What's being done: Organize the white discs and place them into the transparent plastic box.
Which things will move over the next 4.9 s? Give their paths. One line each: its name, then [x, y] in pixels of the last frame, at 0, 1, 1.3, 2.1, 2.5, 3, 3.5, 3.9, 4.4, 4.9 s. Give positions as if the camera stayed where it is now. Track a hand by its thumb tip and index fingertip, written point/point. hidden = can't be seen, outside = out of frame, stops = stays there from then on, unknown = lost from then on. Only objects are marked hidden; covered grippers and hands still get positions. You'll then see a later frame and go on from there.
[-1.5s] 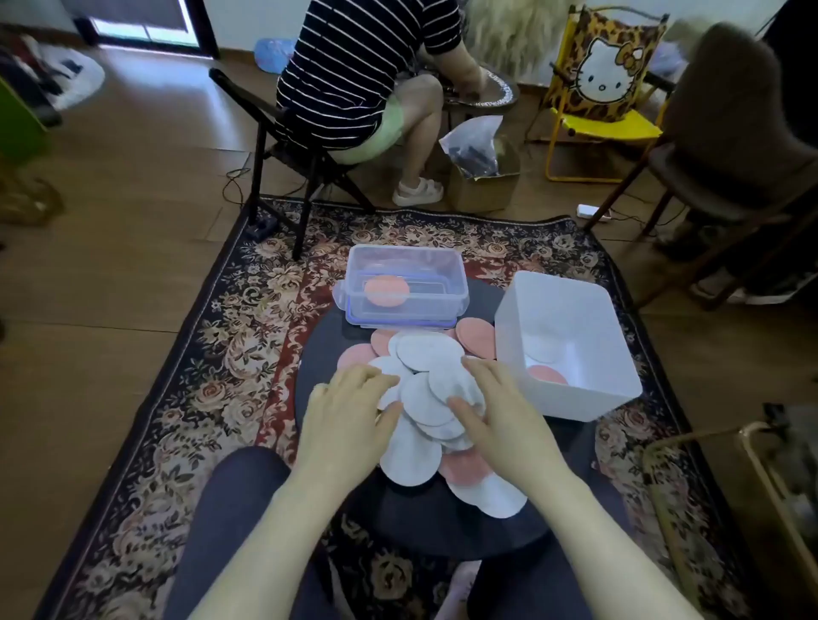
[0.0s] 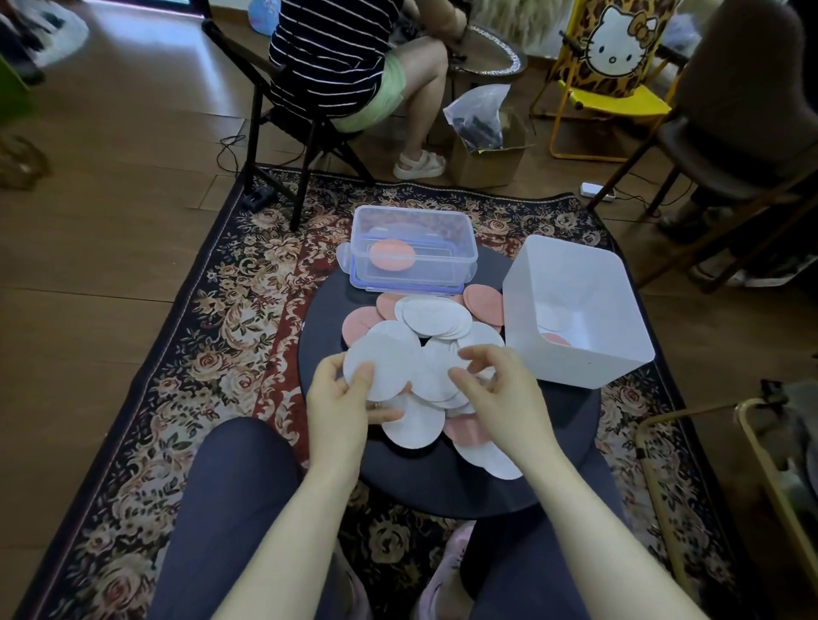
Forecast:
stack of white discs: [377, 366] [386, 390] [379, 380] [379, 378] [382, 383] [391, 385] [373, 369] [375, 371] [380, 374] [417, 390]
left hand: [365, 363]/[366, 360] [386, 377]/[383, 355] [372, 381]/[366, 348] [365, 385]/[368, 348] [374, 386]/[373, 346] [387, 388]/[377, 351] [364, 378]/[348, 346] [367, 378]/[351, 345] [372, 382]/[359, 346] [413, 391]/[403, 346]
right hand: [453, 369]/[459, 353] [438, 387]/[431, 403] [452, 381]/[462, 359] [468, 381]/[457, 369] [440, 377]/[444, 364] [422, 380]/[431, 368] [401, 440]/[448, 395] [423, 427]/[457, 388] [464, 422]/[457, 418] [446, 401]/[437, 392]

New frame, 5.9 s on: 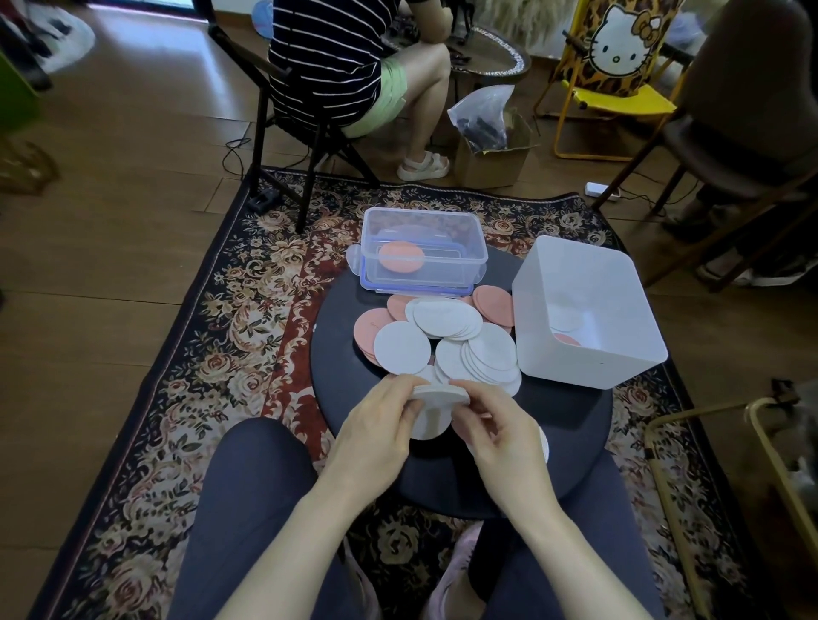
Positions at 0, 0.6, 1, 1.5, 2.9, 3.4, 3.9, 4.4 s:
transparent plastic box: [423, 249] [423, 249] [422, 249] [410, 301] [617, 478] [638, 458] [642, 453] [631, 447]
stack of white discs: [438, 395] [452, 368] [464, 367] [503, 345] [631, 498] [659, 476] [663, 467] [648, 462]
left hand: [415, 399]/[429, 388] [365, 234]/[362, 231] [370, 243]/[360, 251] [352, 306]/[340, 271] [550, 462]/[533, 430] [473, 472]/[482, 442] [505, 514]/[515, 465] [512, 521]/[527, 465]
right hand: [459, 409]/[445, 384] [470, 374]/[466, 370] [483, 372]/[478, 368] [524, 356]/[526, 338] [684, 511]/[689, 478] [711, 466]/[705, 447] [715, 457]/[710, 437] [701, 455]/[696, 430]

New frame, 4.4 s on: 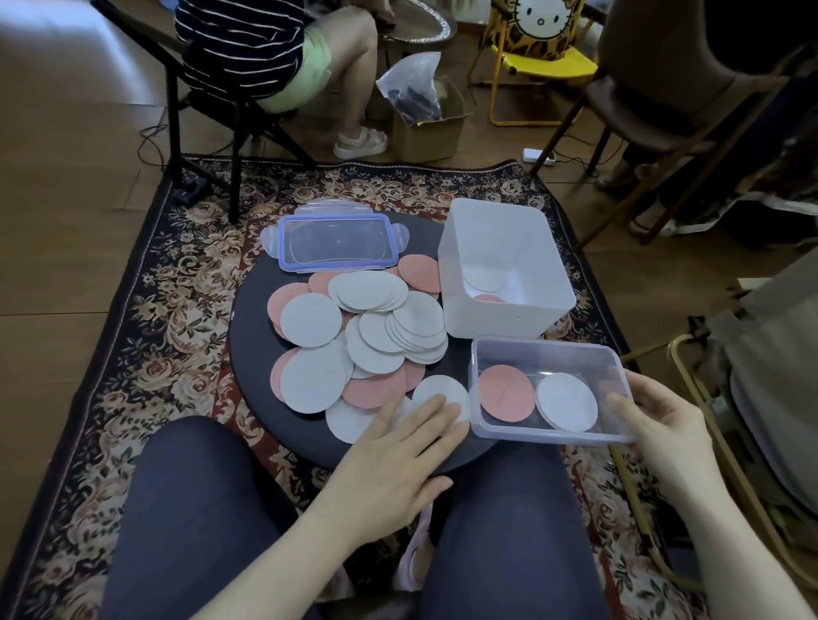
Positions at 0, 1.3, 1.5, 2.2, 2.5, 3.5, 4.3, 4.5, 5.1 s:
transparent plastic box: [551, 391] [508, 374] stops
tall white plastic tub: [504, 268] [504, 268] [504, 268] [491, 244] [485, 239] stops
stack of white discs: [566, 403] [522, 382] stops
stack of white discs: [312, 381] [312, 381] [312, 381] [312, 381] [312, 381] [312, 381] [293, 391] [290, 394] [312, 391]
left hand: [445, 476]/[456, 422] [426, 477]/[429, 446] [425, 476]/[428, 445] [422, 478]/[429, 448] [422, 475]/[429, 445] [323, 402]/[279, 356] [282, 385]/[291, 372] [285, 386]/[289, 352] [321, 383]/[331, 392]
right hand: [608, 389]/[604, 367] [559, 356]/[552, 348] [564, 344]/[586, 310] [537, 275]/[535, 279] [529, 274]/[528, 256] [356, 428]/[342, 392] [361, 428]/[357, 374] [363, 420]/[352, 376] [349, 459]/[326, 420]

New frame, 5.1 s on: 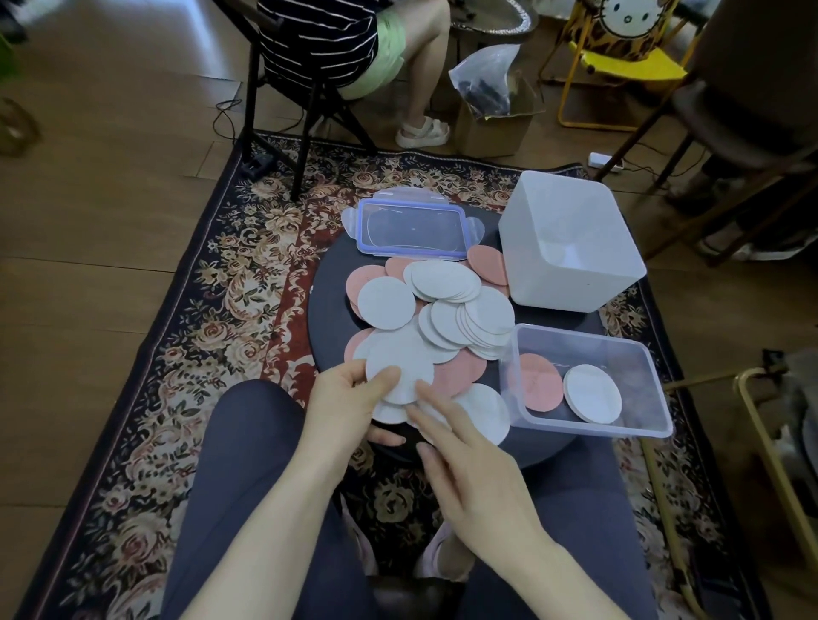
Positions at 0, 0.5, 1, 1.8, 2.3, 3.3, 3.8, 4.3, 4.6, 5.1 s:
transparent plastic box: [587, 382] [587, 382] [587, 382] [587, 382] [587, 382] [603, 393] [582, 382] [585, 376] [593, 374] [585, 388]
stack of white discs: [399, 373] [363, 388] [370, 397] [402, 414] [417, 411] [592, 368] [595, 391] [608, 392] [608, 383] [578, 363]
left hand: [397, 366]/[406, 376] [364, 381]/[349, 356] [364, 392]/[362, 372] [382, 393]/[383, 371] [400, 410]/[400, 398] [564, 359]/[590, 329] [577, 371]/[577, 362] [580, 379]/[584, 379] [546, 347]/[554, 343] [570, 444]/[550, 439]
right hand: [423, 444]/[403, 403] [440, 469]/[442, 428] [440, 423]/[457, 394] [444, 432]/[443, 452] [436, 423]/[426, 404] [655, 397]/[667, 367] [614, 432]/[657, 384] [627, 423]/[668, 380] [644, 397]/[660, 378] [633, 362]/[651, 322]

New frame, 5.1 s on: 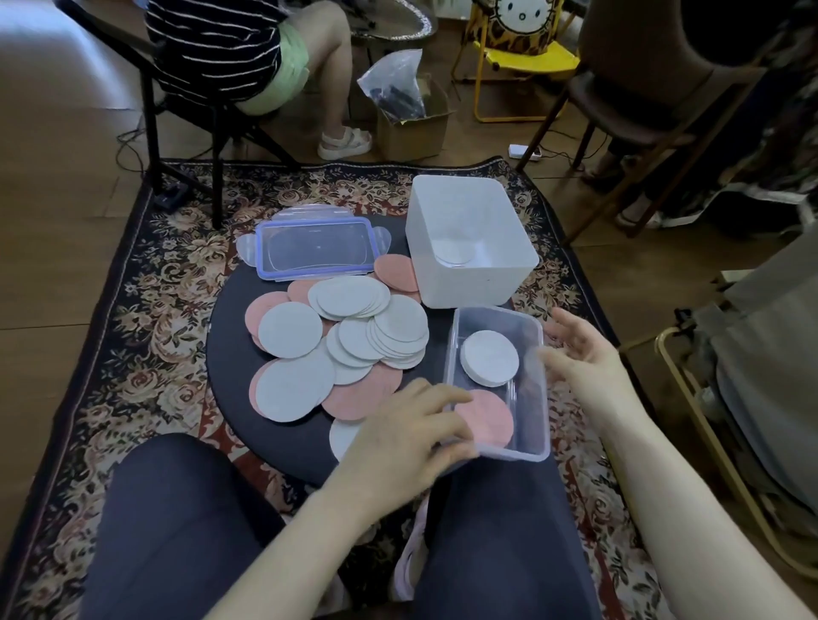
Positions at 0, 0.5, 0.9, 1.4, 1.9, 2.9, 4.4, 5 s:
transparent plastic box: [497, 382] [491, 371] [485, 369] stops
stack of white discs: [489, 358] [479, 342] stops
stack of pink discs: [358, 396] [358, 396] [358, 396] [355, 395] [378, 415] [315, 400] [246, 384] [308, 399]
left hand: [479, 444]/[464, 441] [492, 432]/[481, 408] [308, 398]/[272, 363] [312, 407]/[292, 371] [301, 409]/[306, 398] [304, 400]/[313, 400] [235, 391]/[231, 361] [300, 394]/[303, 372]
right hand: [537, 348]/[550, 307] [526, 360]/[530, 322] [368, 429]/[362, 396] [358, 398]/[383, 362] [399, 411]/[409, 449] [339, 408]/[335, 416] [309, 256]/[309, 255] [344, 385]/[348, 382]

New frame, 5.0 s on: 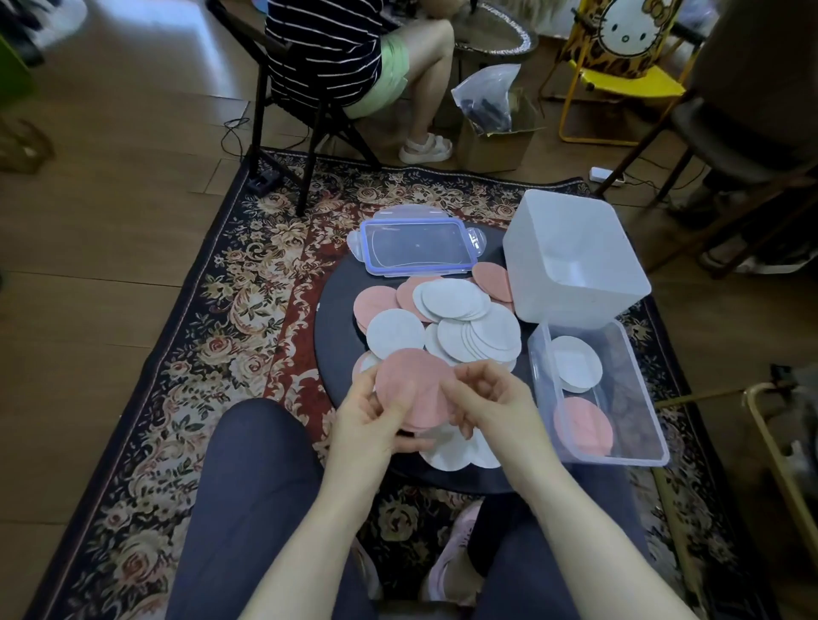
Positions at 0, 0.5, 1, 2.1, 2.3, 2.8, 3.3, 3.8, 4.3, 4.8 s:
stack of pink discs: [415, 389] [348, 391] [354, 379] [414, 392] [434, 411] [454, 426] [462, 427] [593, 402] [591, 425] [584, 424]
left hand: [410, 383]/[413, 362] [344, 400]/[341, 364] [350, 385]/[342, 345] [414, 397]/[403, 357] [427, 416]/[436, 374] [440, 433]/[445, 404] [428, 426]/[441, 380] [543, 431]/[543, 374] [580, 448]/[579, 446] [576, 448]/[583, 436]
right hand: [445, 381]/[449, 380] [428, 343]/[422, 336] [375, 299]/[371, 285] [457, 384]/[454, 395] [463, 403]/[459, 384] [476, 431]/[477, 422] [485, 434]/[481, 421] [625, 396]/[634, 385] [616, 407]/[605, 400] [607, 410]/[596, 395]

